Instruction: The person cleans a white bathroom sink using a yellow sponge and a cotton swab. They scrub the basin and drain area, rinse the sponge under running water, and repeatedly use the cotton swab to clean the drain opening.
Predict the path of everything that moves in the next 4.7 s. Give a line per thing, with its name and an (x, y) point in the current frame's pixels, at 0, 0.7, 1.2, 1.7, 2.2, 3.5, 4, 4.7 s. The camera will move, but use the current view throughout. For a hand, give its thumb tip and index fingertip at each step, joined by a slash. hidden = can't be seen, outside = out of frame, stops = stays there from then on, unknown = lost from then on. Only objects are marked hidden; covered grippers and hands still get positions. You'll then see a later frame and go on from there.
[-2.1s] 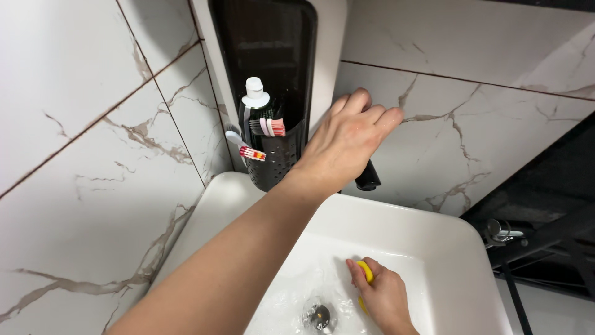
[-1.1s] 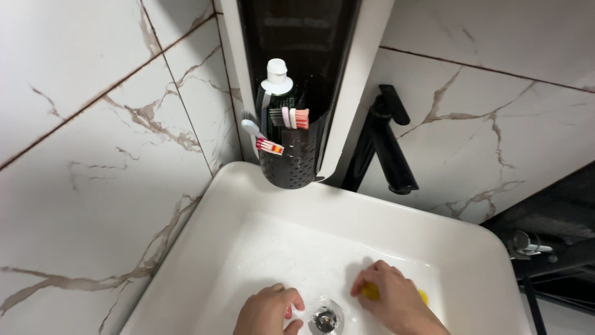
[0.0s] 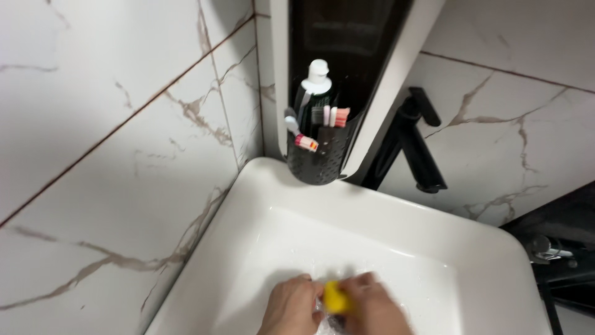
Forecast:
yellow sponge with pink scouring side: (338, 298) (339, 322) (336, 316) (365, 312) (386, 296) (419, 265) (429, 278) (322, 317)
left hand: (313, 318)/(317, 306) (318, 317)/(323, 305) (319, 319)/(330, 297) (336, 303)/(338, 276) (332, 307)/(348, 291) (329, 295)/(342, 295) (334, 295)/(342, 294) (335, 304)/(328, 275)
right hand: (354, 321)/(343, 291) outside/(336, 307) outside/(339, 305) (372, 312)/(372, 271) (406, 251)/(382, 280) (446, 216)/(435, 274) (466, 241)/(435, 273) (324, 331)/(341, 283)

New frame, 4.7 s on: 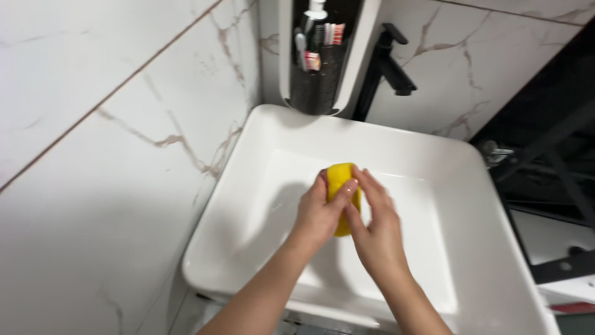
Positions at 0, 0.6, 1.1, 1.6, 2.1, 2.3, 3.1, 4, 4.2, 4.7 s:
yellow sponge with pink scouring side: (343, 197) (308, 209) (295, 266) (291, 309) outside outside (307, 279) (363, 174) (354, 185) (357, 181)
white cotton swab: hidden hidden hidden hidden hidden hidden outside (380, 216) (377, 216) (371, 215)
left hand: (352, 182)/(342, 176) (318, 209)/(303, 179) (303, 265)/(294, 227) (303, 319)/(296, 263) outside/(300, 296) outside/(295, 300) (303, 278)/(299, 243) (373, 171)/(360, 160) (367, 182)/(352, 168) (360, 191)/(350, 178)
right hand: (346, 204)/(355, 168) (322, 229)/(331, 225) (288, 334)/(288, 334) outside outside outside outside/(288, 321) (385, 216)/(386, 214) (377, 209)/(378, 207) (368, 215)/(367, 217)

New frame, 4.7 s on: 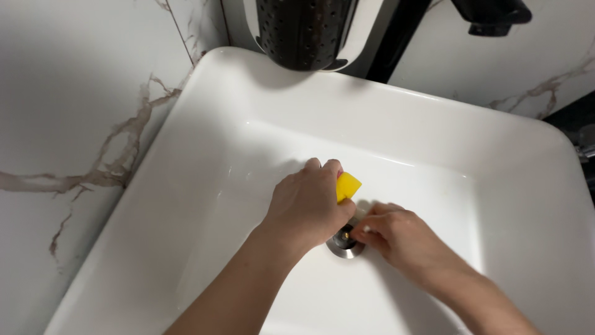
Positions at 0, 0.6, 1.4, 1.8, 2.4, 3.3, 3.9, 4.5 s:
yellow sponge with pink scouring side: (344, 190) (342, 185) (345, 183) (346, 185) (341, 191) (326, 201) (318, 203) (314, 202)
white cotton swab: (361, 233) (354, 224) (357, 221) (353, 228) (352, 228) (343, 232) hidden hidden
left hand: (347, 207)/(335, 182) (345, 205)/(331, 180) (348, 202)/(332, 180) (348, 202)/(334, 182) (349, 199)/(338, 170) (340, 195)/(329, 163) (338, 193)/(327, 155) (334, 191)/(324, 151)
right hand: (356, 235)/(355, 234) (349, 227)/(344, 222) (355, 227)/(346, 216) (352, 231)/(340, 218) (352, 235)/(348, 229) (354, 236)/(350, 226) (346, 254)/(346, 258) (341, 250)/(341, 253)

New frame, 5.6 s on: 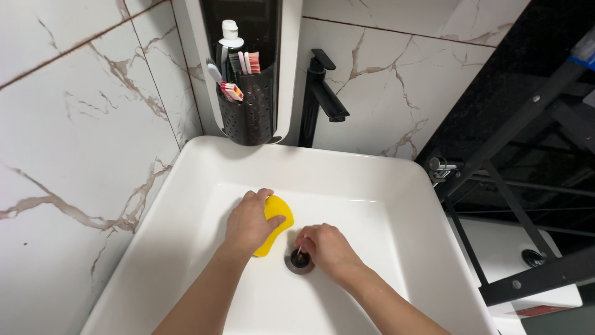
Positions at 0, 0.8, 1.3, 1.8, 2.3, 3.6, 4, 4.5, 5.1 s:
left hand: (281, 219)/(269, 193) (282, 221)/(270, 194) (283, 222)/(271, 193) (288, 225)/(280, 193) (287, 225)/(277, 193) (285, 232)/(278, 205) stops
right hand: (305, 242)/(302, 246) (302, 243)/(297, 247) (299, 245)/(294, 247) (303, 250)/(298, 248) (307, 241)/(302, 246) (310, 252)/(309, 254) (299, 253)/(295, 252) (296, 253)/(294, 251) (307, 251)/(308, 250)

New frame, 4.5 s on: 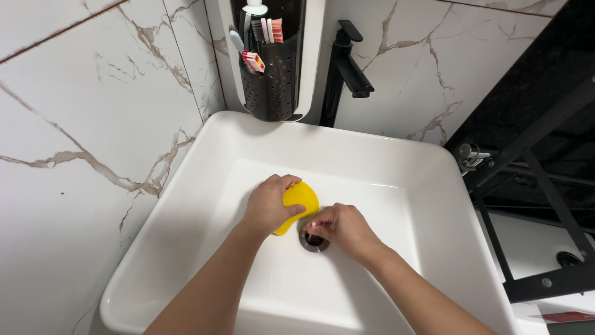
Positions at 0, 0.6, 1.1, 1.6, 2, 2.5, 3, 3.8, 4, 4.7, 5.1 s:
white cotton swab: (311, 230) (319, 232) (313, 232) (321, 233) (320, 232) (321, 232) (323, 233) (314, 236) (323, 232) (320, 225) (317, 229)
right hand: (312, 232)/(310, 230) (323, 232)/(324, 231) (316, 234)/(313, 234) (324, 230)/(320, 228) (322, 229)/(318, 229) (321, 241)/(318, 240) (326, 231)/(325, 232) (314, 235)/(314, 236) (323, 231)/(323, 232) (322, 224)/(319, 225) (320, 232)/(312, 229)

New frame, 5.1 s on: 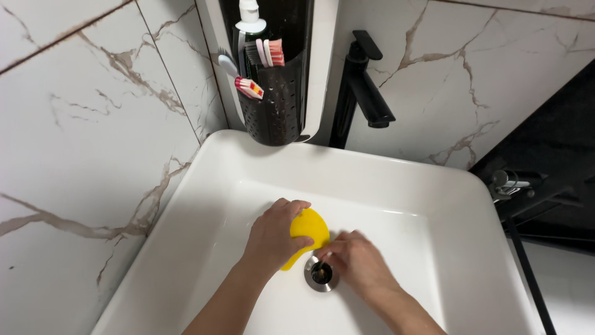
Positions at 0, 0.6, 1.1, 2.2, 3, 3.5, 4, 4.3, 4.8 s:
yellow sponge with pink scouring side: (306, 235) (303, 235) (303, 235) (303, 235) (316, 238) (325, 244) (355, 218) (363, 200) (336, 227)
white cotton swab: (324, 261) (340, 238) (354, 232) (354, 224) (349, 220) (353, 212) (369, 187) (369, 176) (364, 201)
black faucet lever handle: (367, 45) (367, 45) (363, 37) hidden (379, 12) stops
left hand: (309, 243)/(306, 209) (321, 189)/(329, 167) (376, 69)/(381, 67) (393, 36)/(398, 33) (325, 256)/(322, 218) (321, 263)/(326, 237) (363, 185)/(374, 194) (379, 180)/(386, 189) (351, 213)/(346, 226)
right hand: (328, 264)/(318, 260) (339, 231)/(340, 236) (358, 227)/(354, 233) (355, 215)/(354, 225) (352, 202)/(346, 219) (363, 211)/(354, 217) (352, 157)/(344, 178) (355, 173)/(356, 193) (372, 185)/(365, 201)

